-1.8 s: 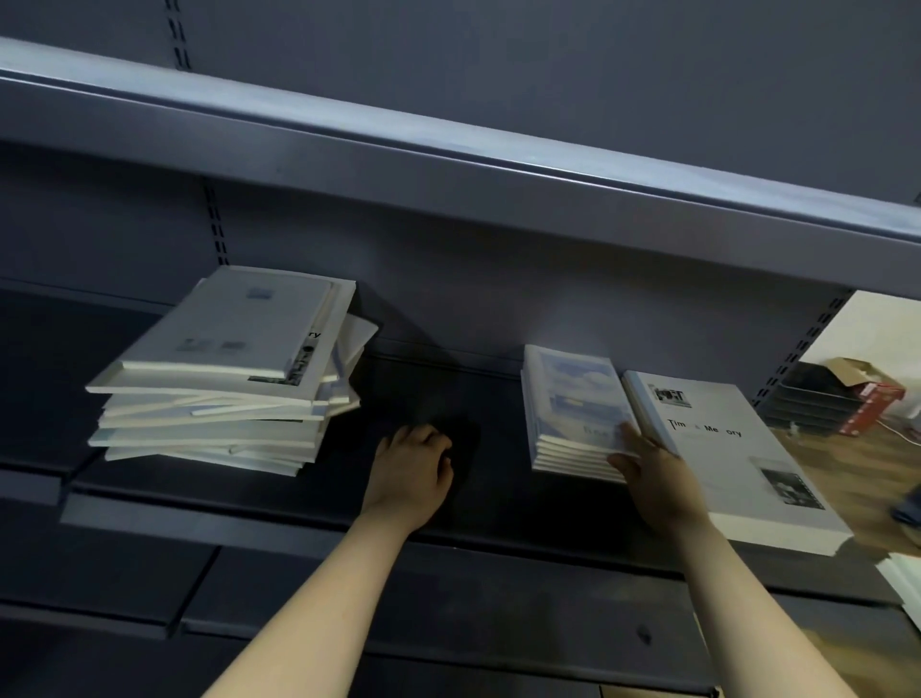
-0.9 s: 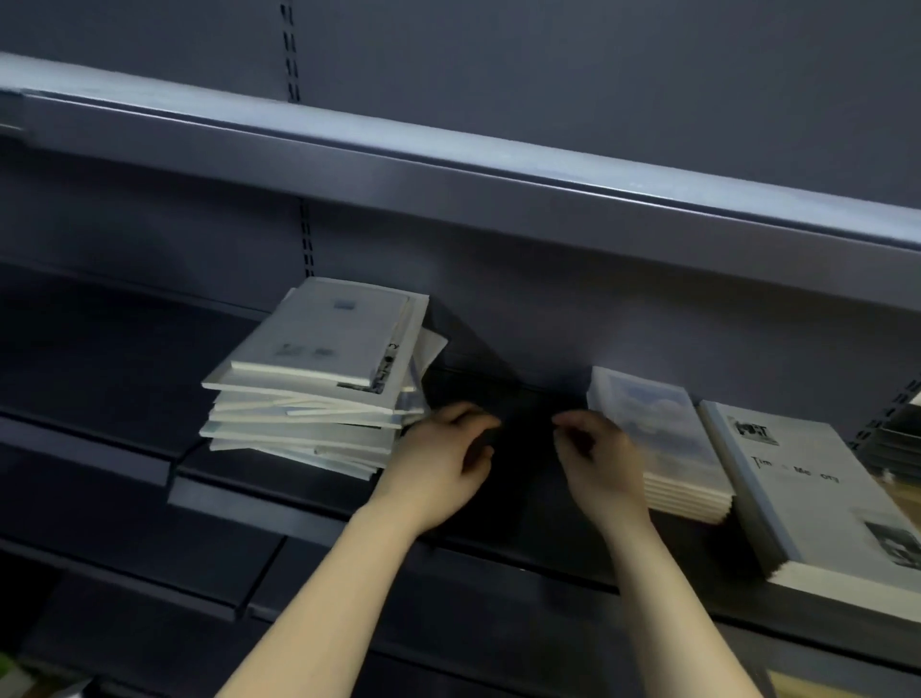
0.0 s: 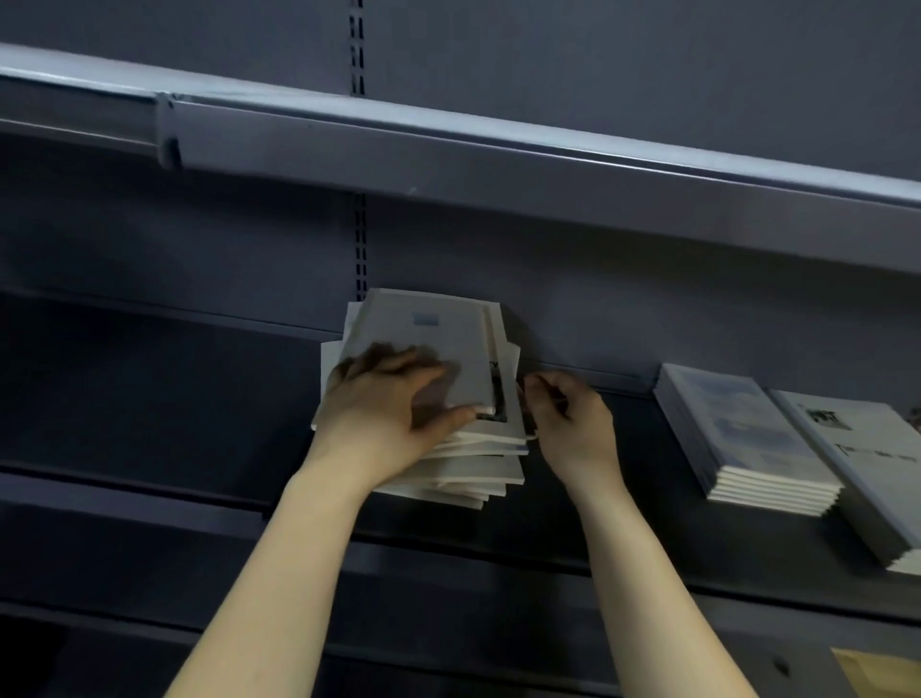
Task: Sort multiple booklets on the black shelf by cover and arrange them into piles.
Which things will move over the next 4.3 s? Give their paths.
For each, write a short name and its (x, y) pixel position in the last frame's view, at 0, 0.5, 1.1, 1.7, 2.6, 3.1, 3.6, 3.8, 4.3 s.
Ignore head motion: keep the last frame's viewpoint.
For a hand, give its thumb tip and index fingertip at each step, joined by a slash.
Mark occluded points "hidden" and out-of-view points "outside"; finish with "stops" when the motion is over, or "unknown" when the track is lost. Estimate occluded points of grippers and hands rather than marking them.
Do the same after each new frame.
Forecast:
small blue sailboat booklet: (419, 350) (449, 368) (545, 342) (707, 371) (783, 426) (768, 421) (761, 421) (757, 420) (773, 417)
left hand: (476, 406)/(452, 355) (504, 433)/(479, 389) (567, 361)/(542, 368) (668, 400)/(674, 392) (641, 484)/(630, 477) (637, 486)/(625, 472) (639, 486)/(628, 470) (640, 487)/(629, 471) (665, 460)/(659, 440)
right hand: (530, 380)/(517, 388) (575, 385)/(550, 393) (603, 405)/(579, 415) (738, 436)/(726, 395) (835, 468)/(826, 454) (811, 457)/(837, 476) (802, 457)/(836, 471) (801, 457)/(817, 464) (751, 461)/(746, 463)

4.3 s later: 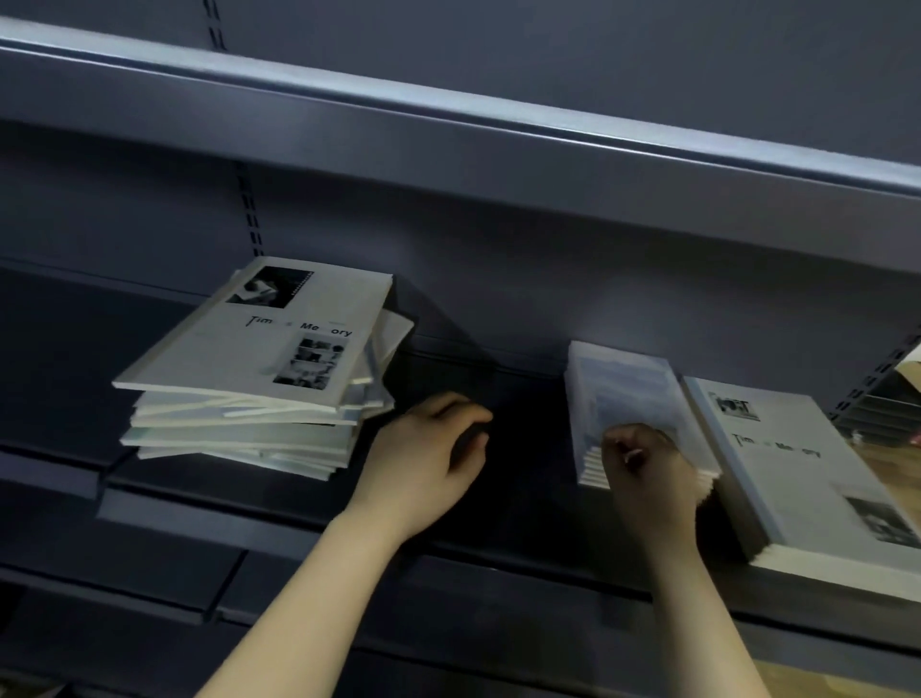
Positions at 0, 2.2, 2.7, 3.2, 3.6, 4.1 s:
large white Time & Memory booklet with photo collage: (276, 330) (481, 330) (545, 368) (610, 407) (824, 419) (838, 490)
left hand: (484, 436)/(490, 415) (355, 344)/(322, 269) unknown
right hand: (611, 444)/(605, 446) (424, 411)/(426, 391) unknown

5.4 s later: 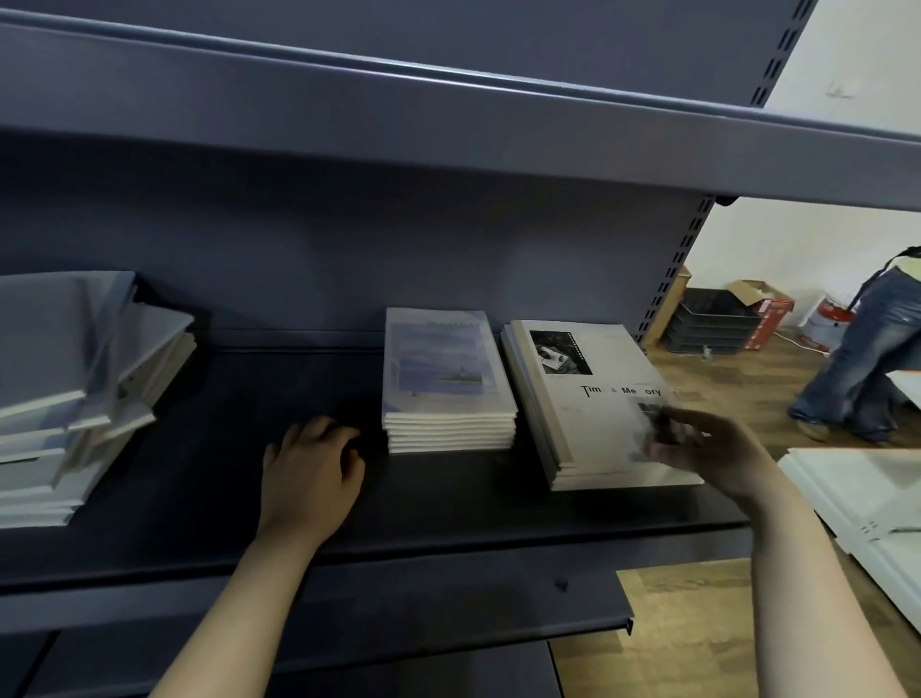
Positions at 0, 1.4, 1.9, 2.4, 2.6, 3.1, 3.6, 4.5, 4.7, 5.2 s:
small blue and yellow starry booklet: (36, 345) (36, 345) (36, 345) (36, 345) (36, 345) outside outside (221, 298) (286, 298) (454, 315)
left hand: (353, 450)/(355, 431) (354, 454)/(358, 429) (350, 463)/(356, 434) (297, 452)/(307, 407) (187, 417)/(195, 369) (8, 425)/outside outside (64, 371)/(51, 358) (177, 376)/(162, 349) (308, 437)/(312, 418)
right hand: (645, 456)/(653, 415) (650, 481)/(657, 416) (684, 451)/(661, 416) (561, 375)/(538, 352) (423, 367)/(399, 347) (212, 427)/(182, 406) (208, 441)/(179, 420) (159, 392)/(217, 334) (249, 382)/(285, 334) (469, 359)/(480, 336)

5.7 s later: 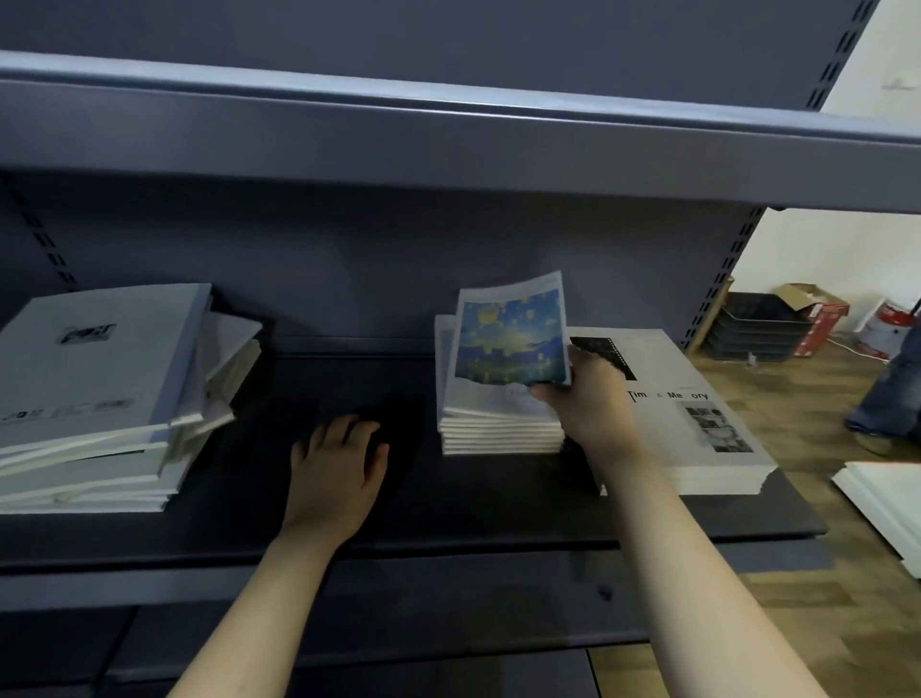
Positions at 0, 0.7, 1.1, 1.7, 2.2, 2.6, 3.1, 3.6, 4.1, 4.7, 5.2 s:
small blue and yellow starry booklet: (508, 348) (499, 356) stops
large white Time & Memory booklet with blue spine: (83, 363) (83, 363) (83, 363) (83, 363) (83, 363) (83, 363) (88, 370) (88, 369) (90, 367) (182, 320) (372, 326)
left hand: (381, 446)/(375, 424) (379, 450)/(373, 428) (380, 447)/(373, 425) (381, 448)/(374, 425) (328, 448)/(327, 410) (181, 400)/(163, 366) (190, 418)/(153, 385) (175, 398)/(150, 385) (114, 427)/(119, 411) outside (207, 372)/(204, 359)
right hand: (535, 390)/(541, 369) (533, 386)/(540, 369) (539, 384)/(537, 375) (517, 408)/(525, 380) (464, 384)/(454, 362) (373, 422)/(365, 402) (332, 454)/(325, 434) (334, 455)/(328, 435) (351, 461)/(344, 441) (306, 435)/(308, 422) (381, 414)/(401, 369)

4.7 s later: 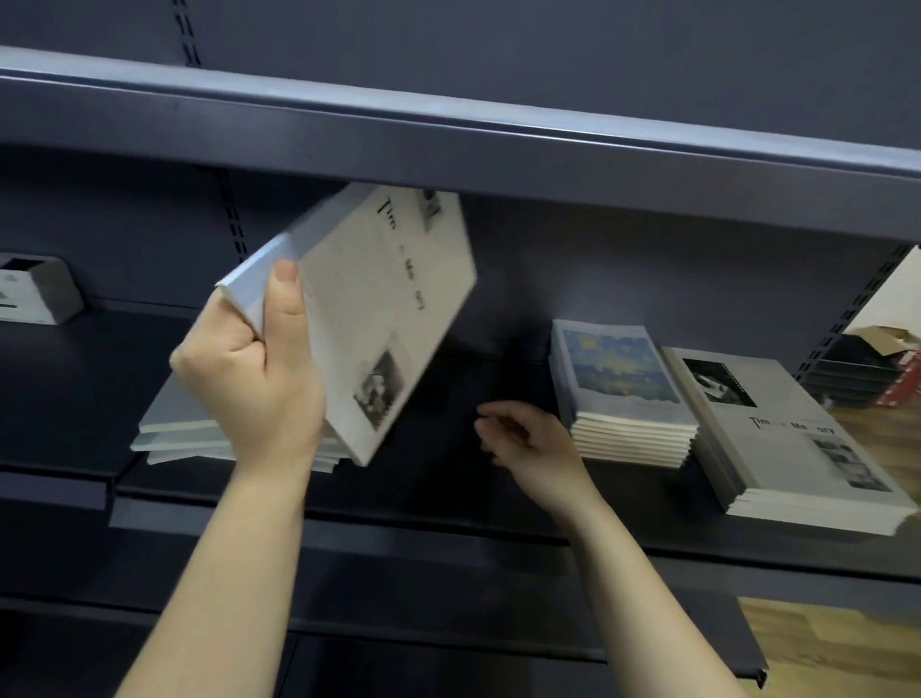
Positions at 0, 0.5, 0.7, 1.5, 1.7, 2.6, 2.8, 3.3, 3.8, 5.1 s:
large white Time & Memory booklet with blue spine: (367, 309) (517, 330) (545, 337) (728, 394) (748, 415) (747, 413) (746, 415) (750, 422) (750, 419) (781, 421)
left hand: (268, 263)/(289, 341) (450, 356)/(446, 345) (484, 384)/(473, 372) (612, 501)/(591, 486) (613, 499)/(590, 489) (623, 494)/(606, 487) (618, 495)/(605, 486) (621, 495)/(605, 483) (618, 493)/(608, 481) (380, 404)/(332, 351)
right hand: (476, 422)/(474, 410) (548, 410)/(563, 372) (594, 415)/(597, 383) (816, 441)/(808, 424) (839, 456)/(835, 442) (850, 454)/(875, 455) (849, 453)/(889, 453) (823, 492)/(833, 469) (819, 492)/(827, 455) (496, 438)/(483, 425)

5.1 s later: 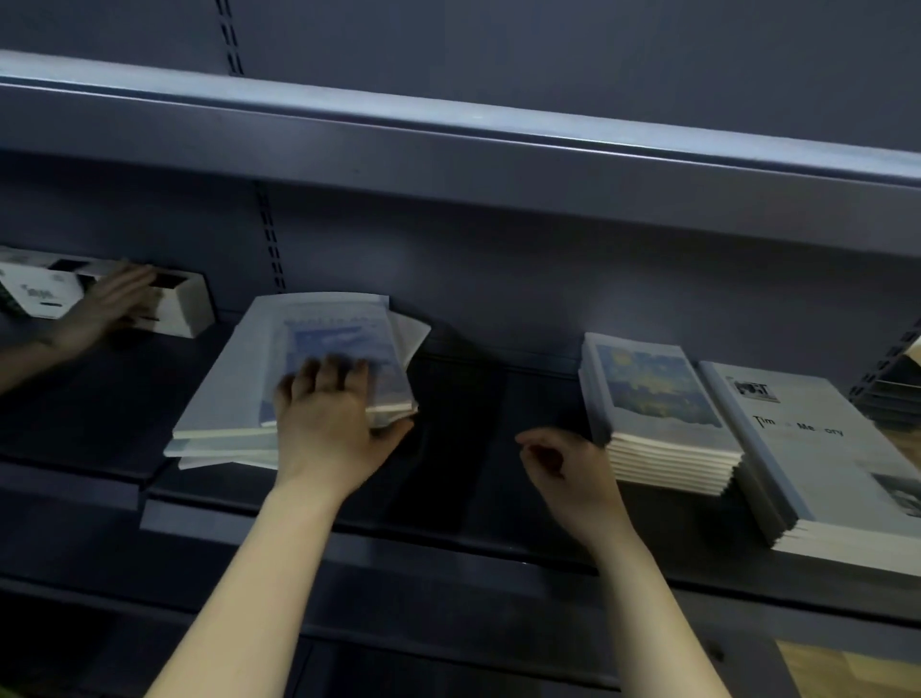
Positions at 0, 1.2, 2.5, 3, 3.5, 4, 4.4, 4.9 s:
small blue seascape booklet: (338, 357) (521, 389) (674, 404) (670, 388) (666, 387) stops
left hand: (409, 417)/(362, 361) (545, 435)/(560, 419) (532, 479)/(521, 455) (532, 479)/(521, 455) (531, 478)/(520, 455) (530, 479)/(525, 454) (470, 430)/(472, 403) (395, 425)/(348, 367)
right hand: (525, 456)/(512, 442) (569, 395)/(545, 390) (726, 429)/(718, 427) (685, 442)/(715, 410) (680, 445)/(697, 417) (686, 448)/(702, 416) (638, 472)/(633, 444) (539, 469)/(534, 442)

